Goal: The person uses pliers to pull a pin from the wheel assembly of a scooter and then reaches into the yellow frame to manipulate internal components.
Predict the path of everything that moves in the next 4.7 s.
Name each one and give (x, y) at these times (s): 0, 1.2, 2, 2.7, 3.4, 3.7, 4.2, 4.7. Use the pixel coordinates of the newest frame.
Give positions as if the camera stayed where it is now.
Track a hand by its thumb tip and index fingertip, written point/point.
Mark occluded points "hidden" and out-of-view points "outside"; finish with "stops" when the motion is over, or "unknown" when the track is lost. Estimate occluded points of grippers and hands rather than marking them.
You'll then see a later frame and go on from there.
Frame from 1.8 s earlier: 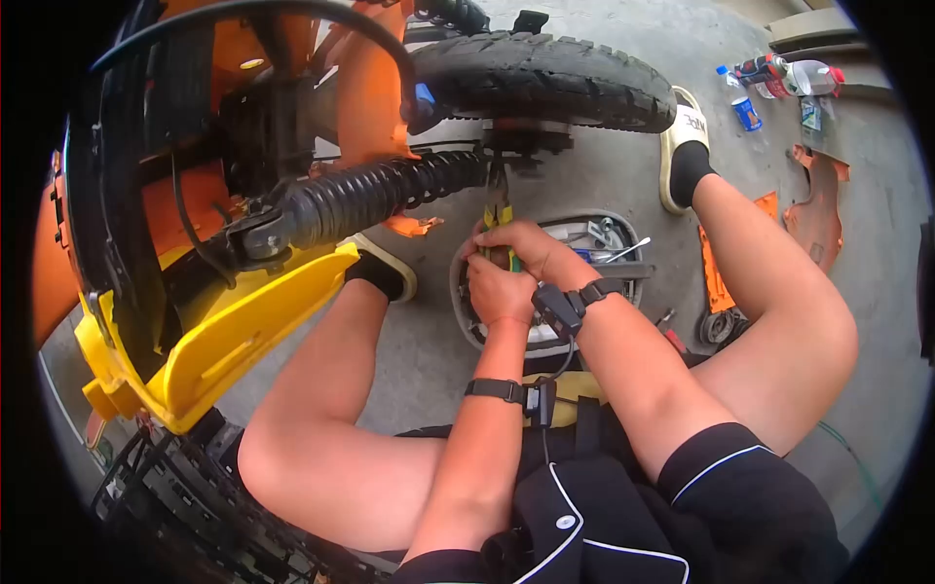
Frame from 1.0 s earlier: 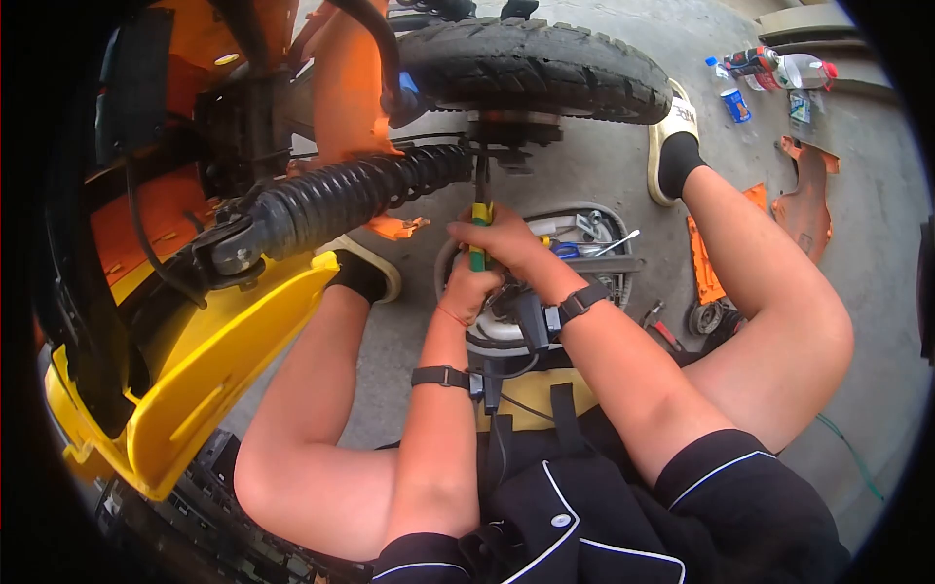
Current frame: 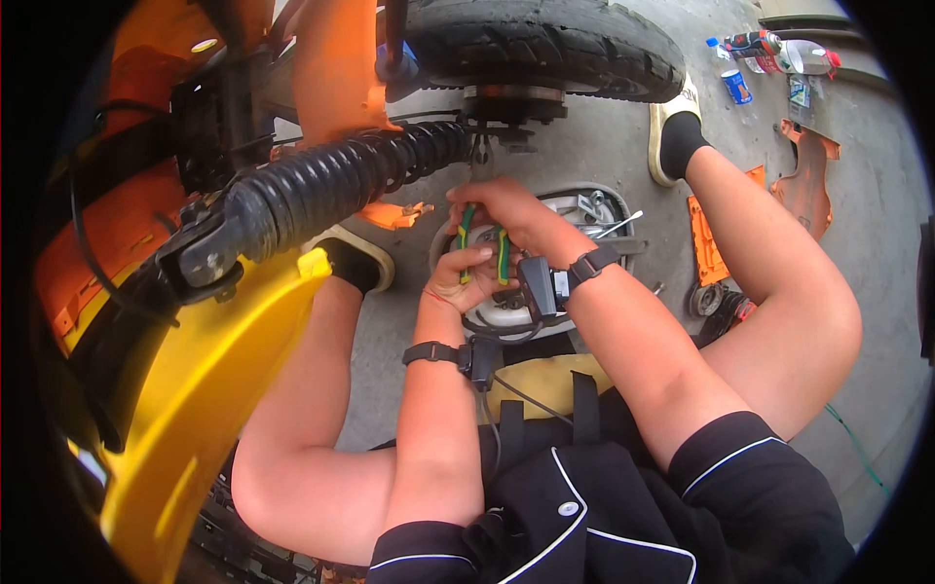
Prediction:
green and yellow pliers: (481, 216) (496, 206) (485, 198) (482, 187) (486, 194) (483, 195) (479, 202) (485, 187)
left hand: (486, 252)/(510, 234) (510, 272)/(534, 243) (511, 249)/(468, 219) (508, 238)/(462, 220) (498, 249)/(504, 229) (491, 265)/(513, 232) (485, 249)/(492, 229) (524, 236)/(480, 223)
right hand: (453, 195)/(457, 212) (473, 199)/(481, 203) (469, 215)/(470, 199) (463, 204)/(464, 187) (467, 205)/(458, 209) (463, 202)/(454, 208) (452, 185)/(457, 205) (465, 187)/(472, 198)

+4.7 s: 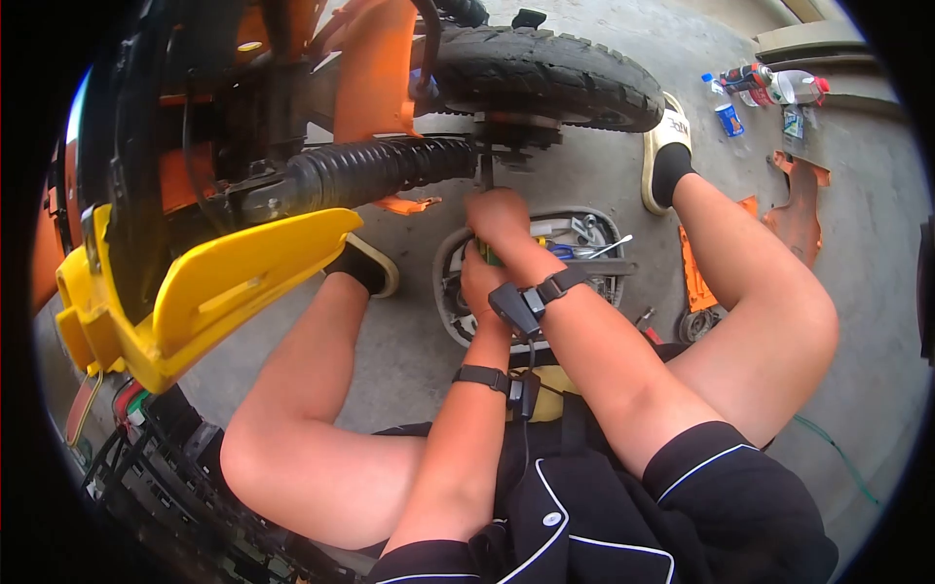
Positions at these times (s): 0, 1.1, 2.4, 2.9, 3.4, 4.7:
left hand: (520, 248)/(481, 236) (499, 265)/(498, 259) (501, 255)/(457, 241) (506, 251)/(458, 239) (490, 251)/(458, 240) (494, 273)/(514, 254)
right hand: (470, 203)/(476, 215) (462, 224)/(463, 225) (470, 225)/(461, 222) (478, 228)/(462, 221) (467, 219)/(458, 215) (461, 199)/(464, 225)

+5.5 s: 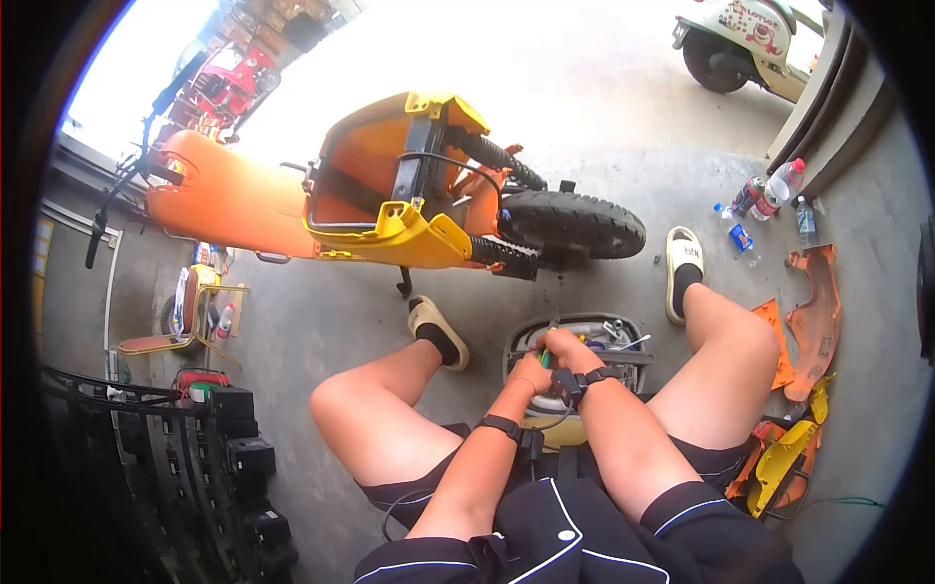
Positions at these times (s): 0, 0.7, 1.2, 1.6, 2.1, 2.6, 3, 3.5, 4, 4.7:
green and yellow pliers: (549, 345) (546, 317) (540, 303) (539, 302) (536, 303) (537, 299) (545, 316) (535, 303) stops
left hand: (559, 372)/(535, 358) (564, 350)/(527, 331) (562, 336)/(523, 321) (553, 336)/(519, 320) (544, 333)/(522, 322) (537, 344)/(547, 330) (554, 349)/(533, 334) (547, 336)/(515, 319) (544, 332)/(516, 317) (542, 336)/(549, 337)
right hand: (536, 345)/(534, 344) (540, 330)/(534, 324) (537, 314)/(529, 307) (536, 314)/(526, 304) (529, 314)/(523, 302) (526, 297)/(535, 300) (533, 320)/(536, 319) (531, 309)/(529, 306) (530, 305)/(525, 301) (526, 311)/(539, 311)

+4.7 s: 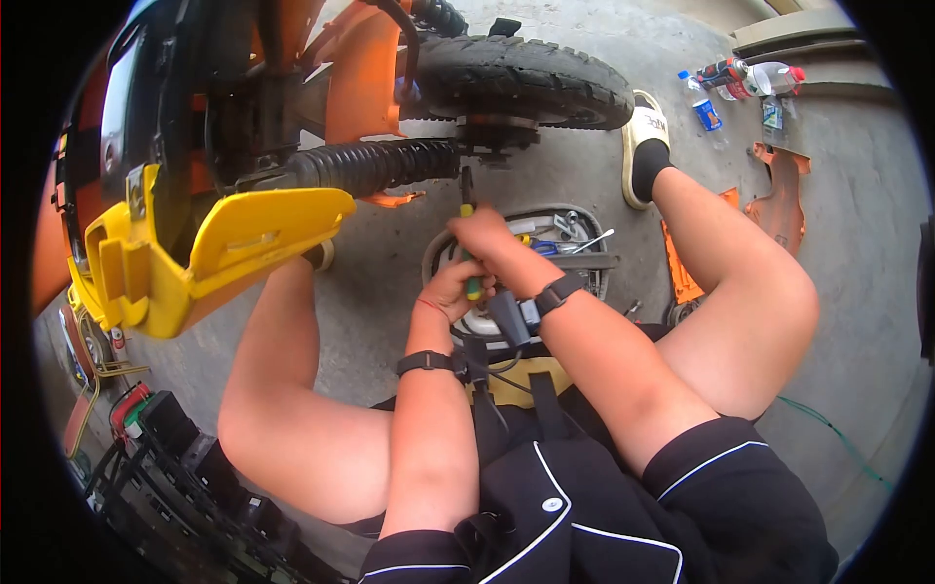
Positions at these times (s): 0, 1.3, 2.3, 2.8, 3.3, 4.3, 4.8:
left hand: (485, 264)/(493, 258) (492, 246)/(448, 233) (473, 265)/(490, 235) (501, 260)/(457, 244) (505, 258)/(445, 237) (500, 252)/(452, 234) (511, 250)/(462, 216)
right hand: (451, 222)/(466, 214) (465, 213)/(446, 204) (463, 216)/(480, 209) (480, 221)/(472, 212) (473, 215)/(461, 203) (458, 205)/(447, 205) (448, 201)/(453, 215)

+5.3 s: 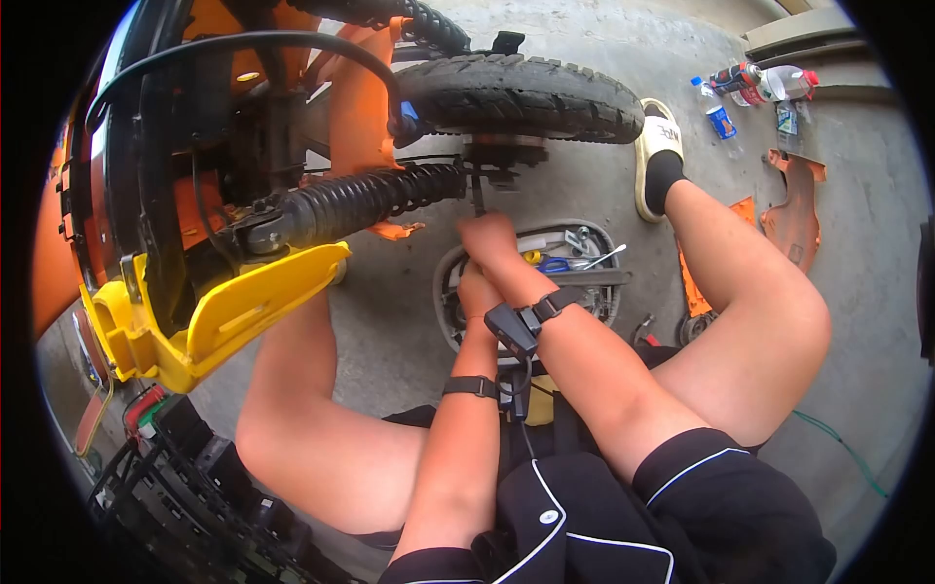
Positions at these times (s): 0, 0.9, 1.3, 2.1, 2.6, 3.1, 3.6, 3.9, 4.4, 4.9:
green and yellow pliers: (478, 216) (481, 235) (475, 240) (474, 226) (473, 226) (473, 222) (470, 230) (481, 238) (473, 226) (474, 226)
left hand: (501, 256)/(490, 262) (499, 269)/(506, 265) (487, 290)/(446, 265) (498, 269)/(444, 250) (495, 263)/(450, 253) (505, 261)/(456, 240) (475, 292)/(488, 266) (508, 277)/(473, 261) (496, 266)/(446, 254) (495, 265)/(451, 253)
right hand: (462, 220)/(476, 223) (459, 225)/(459, 234) (458, 258)/(467, 259) (472, 247)/(462, 231) (468, 243)/(457, 229) (452, 225)/(452, 244) (457, 234)/(481, 231) (472, 247)/(471, 237) (472, 239)/(459, 228) (472, 231)/(459, 228)

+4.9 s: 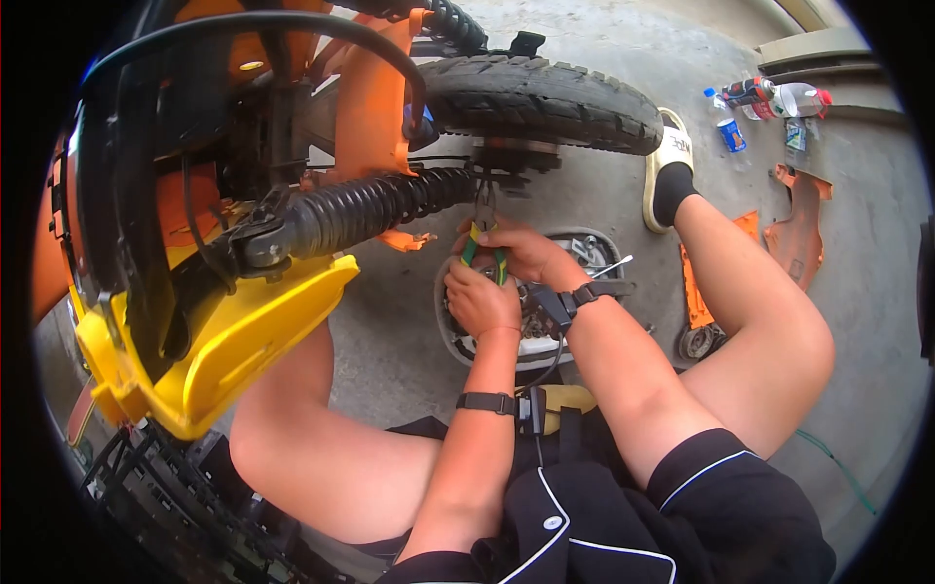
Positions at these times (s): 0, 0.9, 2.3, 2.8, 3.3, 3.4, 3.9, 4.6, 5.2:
left hand: (501, 272)/(456, 258) (519, 268)/(464, 246) (496, 285)/(505, 264) (506, 284)/(463, 269) (505, 268)/(452, 260) (504, 267)/(452, 260) (502, 267)/(451, 261) (512, 269)/(463, 260) (509, 277)/(460, 267)
right hand: (481, 238)/(467, 234) (465, 233)/(463, 246) (480, 238)/(495, 242) (461, 250)/(471, 239) (454, 232)/(470, 223) (452, 230)/(469, 220) (464, 219)/(455, 224) (460, 219)/(473, 231) (466, 222)/(476, 235)

